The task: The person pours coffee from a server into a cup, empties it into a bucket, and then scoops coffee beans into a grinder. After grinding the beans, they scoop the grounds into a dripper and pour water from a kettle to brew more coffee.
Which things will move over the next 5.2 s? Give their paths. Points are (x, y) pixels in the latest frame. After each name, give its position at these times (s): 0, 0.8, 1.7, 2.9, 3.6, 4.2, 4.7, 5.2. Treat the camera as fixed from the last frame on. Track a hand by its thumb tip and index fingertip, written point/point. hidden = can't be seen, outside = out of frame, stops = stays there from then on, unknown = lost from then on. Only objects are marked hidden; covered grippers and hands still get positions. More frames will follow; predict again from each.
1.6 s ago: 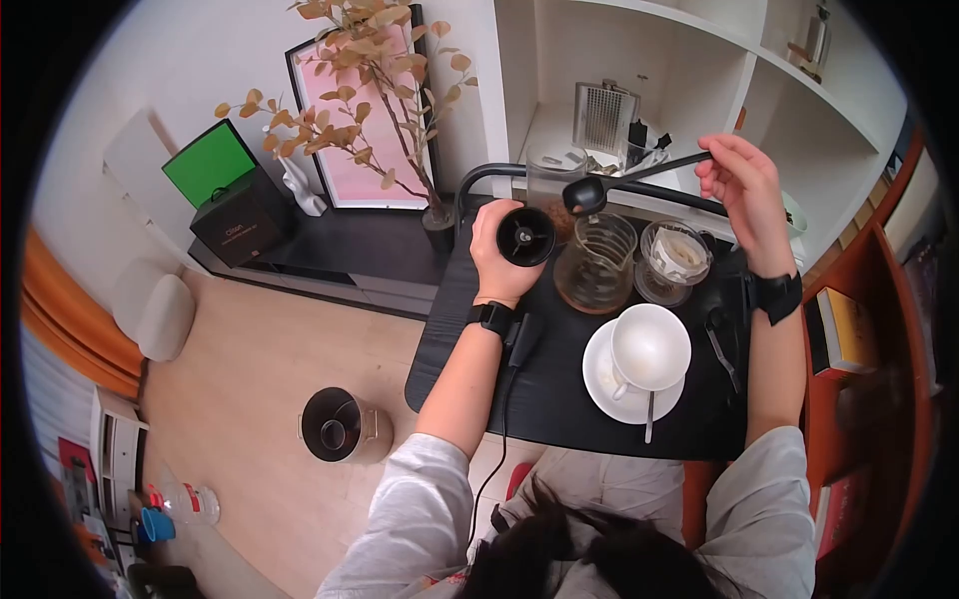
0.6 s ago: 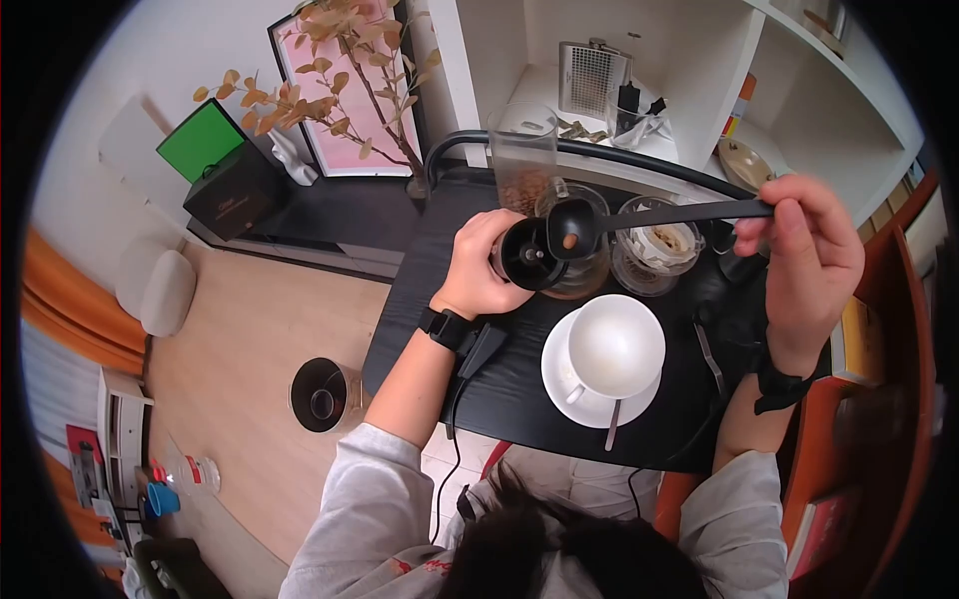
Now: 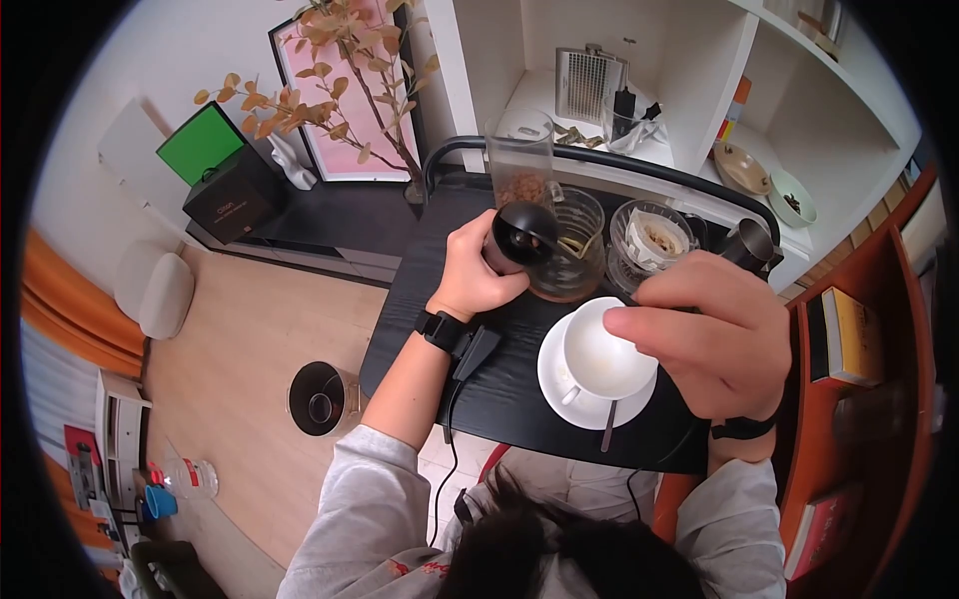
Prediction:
black long-handled coffee scoop: (557, 264) (612, 162) (518, 160) stops
black coffee grinder body: (512, 247) (471, 210) (470, 200) (466, 200) (444, 201) (495, 279) hidden hidden
grinder crank handle with lid and knob: (701, 356) (701, 356) (701, 356) (703, 358) (764, 324) (487, 209) (468, 246) (468, 262)
left hand: (519, 267)/(517, 231) (494, 239)/(482, 216) (489, 228)/(477, 205) (489, 228)/(476, 206) (473, 230)/(459, 202) (518, 277)/(506, 241) (553, 312)/(543, 274) (553, 315)/(545, 284)
right hand: (651, 335)/(622, 312) (712, 156)/(694, 143) (570, 141)/(561, 104) (711, 402)/(723, 397) (768, 372)/(771, 386) (526, 296)/(544, 276) (518, 309)/(523, 282) (521, 325)/(532, 302)

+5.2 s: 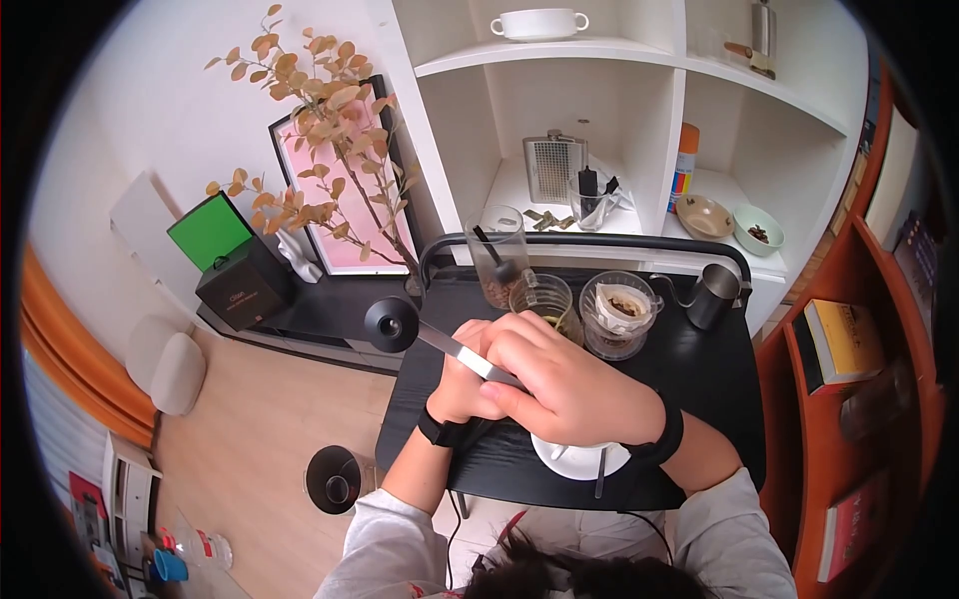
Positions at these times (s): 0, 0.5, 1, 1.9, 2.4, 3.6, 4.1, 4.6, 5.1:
black coffee grinder body: hidden hidden hidden hidden (501, 384) (524, 592) (476, 516) (457, 500) (487, 541)
grinder crank handle with lid and knob: (453, 347) (454, 347) (461, 345) (451, 345) (464, 330) (538, 506) (591, 539) (518, 598) outside
left hand: (529, 383)/(520, 359) (524, 385)/(518, 362) (520, 382)/(516, 363) (528, 381)/(527, 347) (536, 383)/(531, 345) (530, 589)/(558, 557) (520, 525)/(498, 487) (496, 505)/(467, 475) (518, 565)/(498, 538)
right hand: (492, 391)/(499, 372) (493, 387)/(499, 371) (492, 386)/(497, 370) (491, 399)/(449, 360) (488, 407)/(466, 355) outside (463, 590)/(540, 555) outside/(545, 574) outside

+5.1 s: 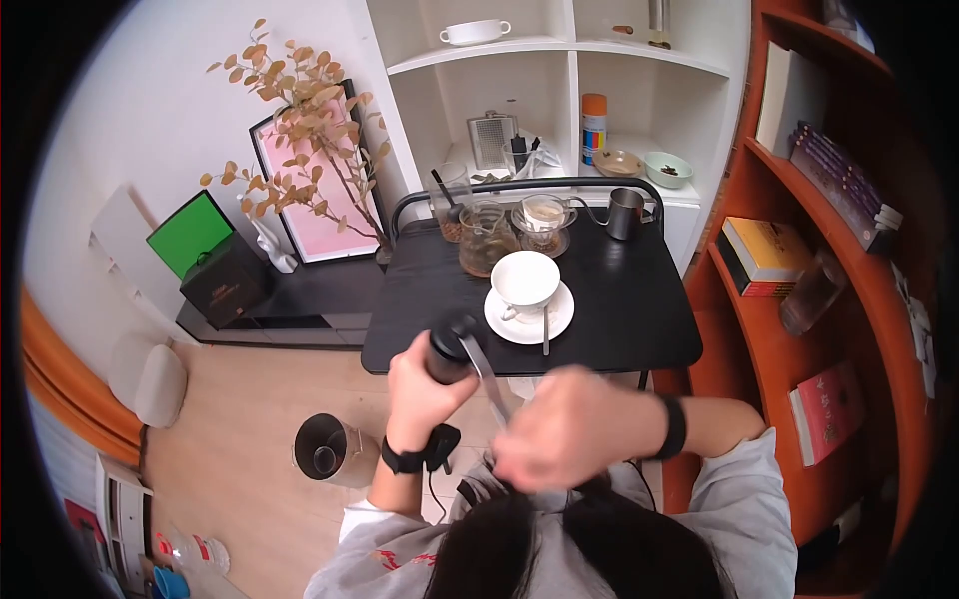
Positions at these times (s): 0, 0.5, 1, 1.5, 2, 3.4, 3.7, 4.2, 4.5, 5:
black coffee grinder body: (451, 352) (522, 404) (529, 375) (557, 376) (557, 376) (546, 400) (546, 435) (471, 400) (428, 402) (415, 383)
grinder crank handle with lid and knob: (489, 382) (548, 351) (551, 295) (534, 294) (528, 299) (499, 348) (501, 394) (490, 322) (480, 359) (472, 353)
left hand: (478, 376)/(459, 351) (526, 420)/(519, 383) (536, 396)/(529, 366) (551, 399)/(539, 378) (550, 404)/(540, 377) (537, 432)/(543, 400) (539, 465)/(562, 414) (508, 432)/(509, 399) (475, 411)/(454, 382) (533, 421)/(532, 390)
right hand: (511, 454)/(533, 441) (501, 286)/(514, 273) (510, 235)/(524, 242) (489, 231)/(504, 239) (485, 235)/(498, 243) (430, 305)/(443, 295) (406, 347)/(421, 333) (486, 270)/(498, 259) (532, 321)/(543, 314) (428, 447)/(445, 418)

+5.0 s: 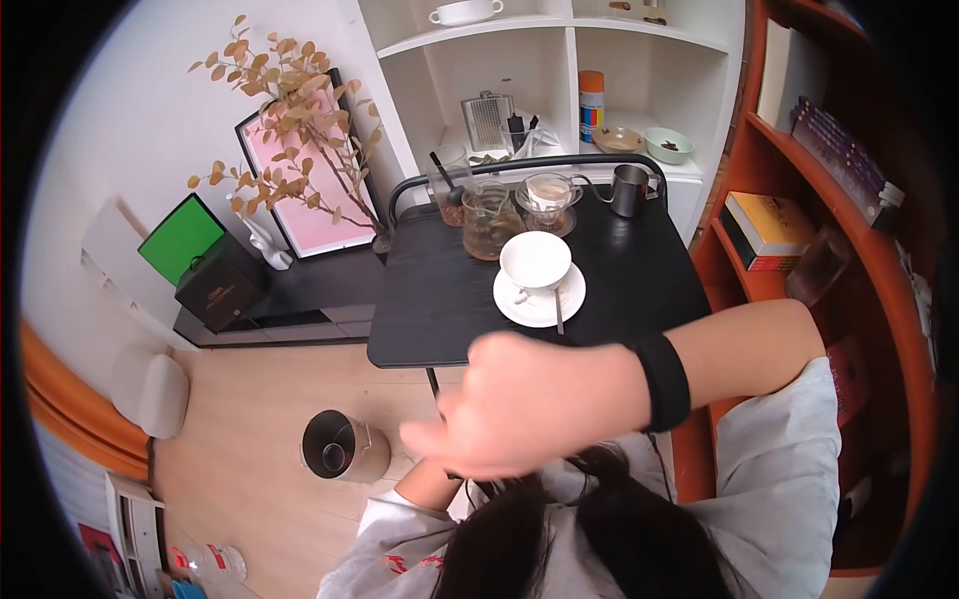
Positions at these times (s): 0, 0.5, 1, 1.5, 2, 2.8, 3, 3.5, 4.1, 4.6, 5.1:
black coffee grinder body: (432, 377) (417, 356) (576, 375) (423, 334) (441, 348) (493, 362) (502, 355) (519, 351) (503, 367) (524, 351) (516, 340)
grinder crank handle with lid and knob: (493, 343) (484, 338) (553, 342) (486, 357) (369, 393) (427, 406) (483, 400) (562, 319) (500, 297) (470, 300) (446, 344)
small glass grounds jar: hidden hidden hidden hidden (497, 381) (529, 398) (532, 391) (548, 389) (548, 387) (560, 376) (553, 371)
left hand: (557, 409)/(554, 377) (455, 356)/(422, 325) (575, 398)/(566, 364) (458, 340)/(432, 308) (476, 382)/(470, 331) (528, 383)/(519, 349) (541, 366)/(527, 344) (525, 374)/(517, 339) (534, 366)/(509, 338) (528, 371)/(487, 323) (536, 338)/(503, 300)
right hand: (457, 449)/(476, 417) (547, 334)/(563, 325) (453, 319)/(476, 281) (537, 399)/(551, 394) (491, 445)/(504, 337) (503, 414)/(520, 338) (504, 402)/(530, 340) (528, 415)/(527, 357) (533, 407)/(537, 360) (542, 394)/(550, 347) (533, 383)/(545, 337)

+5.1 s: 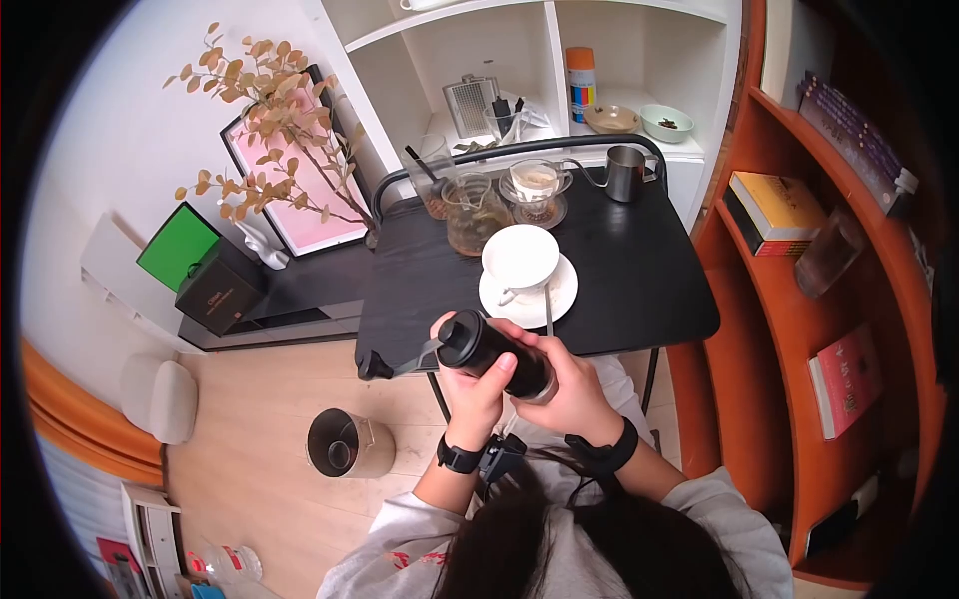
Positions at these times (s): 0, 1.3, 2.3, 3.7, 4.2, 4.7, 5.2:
black coffee grinder body: (493, 353) (427, 236) (433, 245) stops
grinder crank handle with lid and knob: (415, 364) (383, 245) stops
small glass grounds jar: (535, 385) (586, 298) (516, 356) (471, 328) (470, 330) (480, 343) (485, 346)
small metal spoon: (548, 308) (548, 308) (548, 308) (560, 287) (542, 330) (503, 363) (510, 366)
left hand: (511, 354)/(477, 311) (450, 248)/(436, 224) (539, 391)/(504, 311) (496, 344)/(472, 303) (497, 348)/(473, 303) (502, 352)/(479, 310) (506, 353)/(482, 312)
right hand: (517, 395)/(527, 345) (546, 316)/(591, 250) (487, 399)/(516, 318) (577, 307)/(571, 297) (589, 363)/(575, 355) (532, 400)/(529, 388) (527, 401)/(533, 390)

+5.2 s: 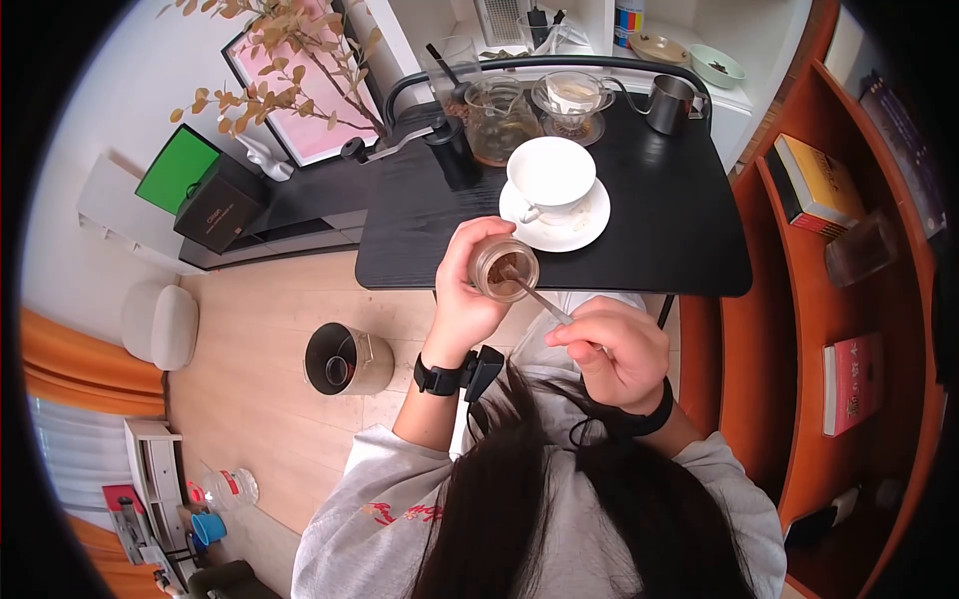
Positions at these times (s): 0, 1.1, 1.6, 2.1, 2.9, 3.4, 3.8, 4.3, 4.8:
small glass grounds jar: (505, 268) (497, 237) (496, 216) (450, 177) (457, 150) (459, 160) stops
small metal spoon: (539, 298) (560, 246) (544, 201) (563, 137) (610, 70) (597, 67) (607, 57) (618, 56) (623, 91)
left hand: (528, 279)/(506, 229) (526, 266)/(502, 204) (511, 240)/(490, 182) (483, 206)/(453, 151) (471, 189)/(483, 135) (472, 197)/(484, 150) (468, 201)/(484, 154) (467, 202)/(487, 158) (460, 204)/(486, 156)
right hand: (556, 344)/(564, 331) (642, 280)/(614, 270) (626, 211)/(596, 212) (675, 134)/(637, 139) (652, 32)/(639, 45) (612, 30)/(604, 44) (622, 23)/(614, 38) (652, 13)/(640, 29) (662, 85)/(651, 79)

